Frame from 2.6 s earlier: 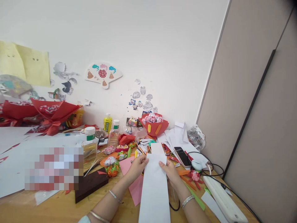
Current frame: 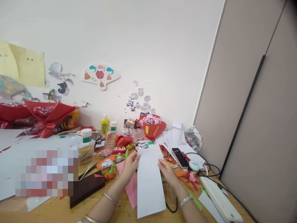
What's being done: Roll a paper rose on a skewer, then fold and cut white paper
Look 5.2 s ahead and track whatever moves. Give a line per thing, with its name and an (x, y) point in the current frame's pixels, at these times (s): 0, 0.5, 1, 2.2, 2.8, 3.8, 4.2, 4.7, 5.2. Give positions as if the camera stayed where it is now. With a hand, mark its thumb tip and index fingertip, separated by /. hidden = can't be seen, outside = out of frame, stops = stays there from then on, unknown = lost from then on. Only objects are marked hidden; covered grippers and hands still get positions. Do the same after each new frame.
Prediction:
folded white paper sheet: (150, 181) (147, 179) (148, 176) (145, 169) (145, 168) (141, 166) (142, 165) (139, 161) (138, 160)
left hand: (142, 154)/(139, 159) (139, 153)/(138, 157) (137, 152)/(135, 157) (132, 149)/(131, 154) (132, 149)/(131, 154) (130, 148)/(130, 152) (128, 148)/(129, 152) (125, 147)/(126, 151) (124, 147)/(124, 151)
right hand: (158, 163)/(156, 168) (155, 166)/(155, 171) (155, 165)/(154, 171) (154, 167)/(153, 171) (154, 165)/(154, 169) (153, 169)/(153, 174) (154, 166)/(155, 171) (154, 166)/(154, 171) (156, 165)/(153, 168)

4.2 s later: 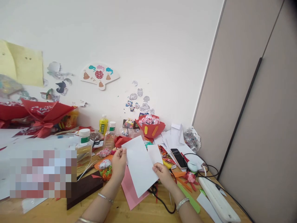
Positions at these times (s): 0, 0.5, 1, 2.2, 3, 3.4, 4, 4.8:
folded white paper sheet: (140, 165) (137, 161) (136, 161) (137, 161) (139, 164) (140, 166) (145, 176) (147, 184)
left hand: (127, 148)/(127, 152) (124, 147)/(124, 151) (123, 147)/(123, 151) (123, 147)/(124, 151) (126, 147)/(125, 152) (128, 149)/(127, 153) (135, 151)/(132, 158) (140, 155)/(135, 161)

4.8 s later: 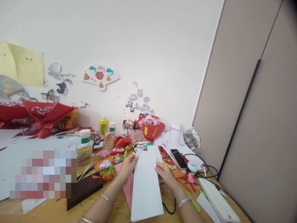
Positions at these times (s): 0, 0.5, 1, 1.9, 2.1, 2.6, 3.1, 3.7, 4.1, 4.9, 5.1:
folded white paper sheet: (147, 185) (147, 189) (147, 191) (148, 193) stops
left hand: (140, 156)/(135, 162) (143, 158)/(138, 163) (144, 161)/(138, 165) (147, 162)/(140, 168) (148, 162)/(140, 168) (146, 160)/(142, 167) (147, 162)/(140, 168) stops
right hand: (154, 167)/(151, 168) (156, 166)/(154, 168) (158, 162)/(158, 168) unknown

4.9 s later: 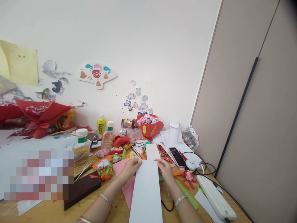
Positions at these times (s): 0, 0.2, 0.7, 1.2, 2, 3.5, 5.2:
folded white paper sheet: (147, 193) (146, 193) (146, 192) (145, 192) (146, 189) (145, 183) (140, 162)
right hand: (157, 162)/(154, 160) (157, 161)/(155, 160) (156, 160)/(155, 162) (157, 160)/(155, 161) (155, 162)/(154, 163) (150, 167)/(149, 166) (151, 164)/(149, 169)

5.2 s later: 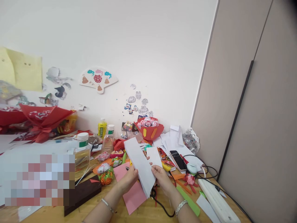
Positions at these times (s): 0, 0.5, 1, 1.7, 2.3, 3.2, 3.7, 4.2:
folded white paper sheet: (140, 166) (139, 164) (144, 158) (139, 155) (143, 152) (148, 150) (146, 153) (145, 153)
right hand: (151, 167)/(149, 173) (140, 184)/(144, 169) (146, 176)/(145, 163) (150, 170)/(150, 169) (153, 166)/(151, 168) (156, 165)/(154, 165) (155, 166)/(153, 168) (153, 168)/(151, 168)

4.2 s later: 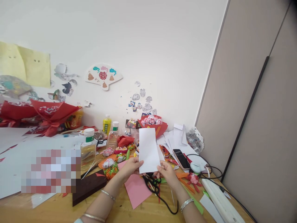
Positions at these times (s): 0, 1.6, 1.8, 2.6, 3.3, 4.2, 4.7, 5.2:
folded white paper sheet: (149, 151) (139, 167) (139, 166) (149, 153) (143, 154) (145, 152) (129, 147) (131, 145)
black scissors: (151, 180) (151, 180) (151, 180) (151, 180) (151, 180) (151, 180) (143, 176) (145, 166)
left hand: (146, 161)/(146, 166) (127, 148)/(124, 150) unknown
right hand: (157, 165)/(155, 165) (152, 177)/(149, 178) (152, 177)/(149, 177) (157, 164)/(155, 164) (150, 172)/(151, 178) (158, 162)/(160, 172) (151, 184)/(148, 179) (160, 172)/(153, 163)

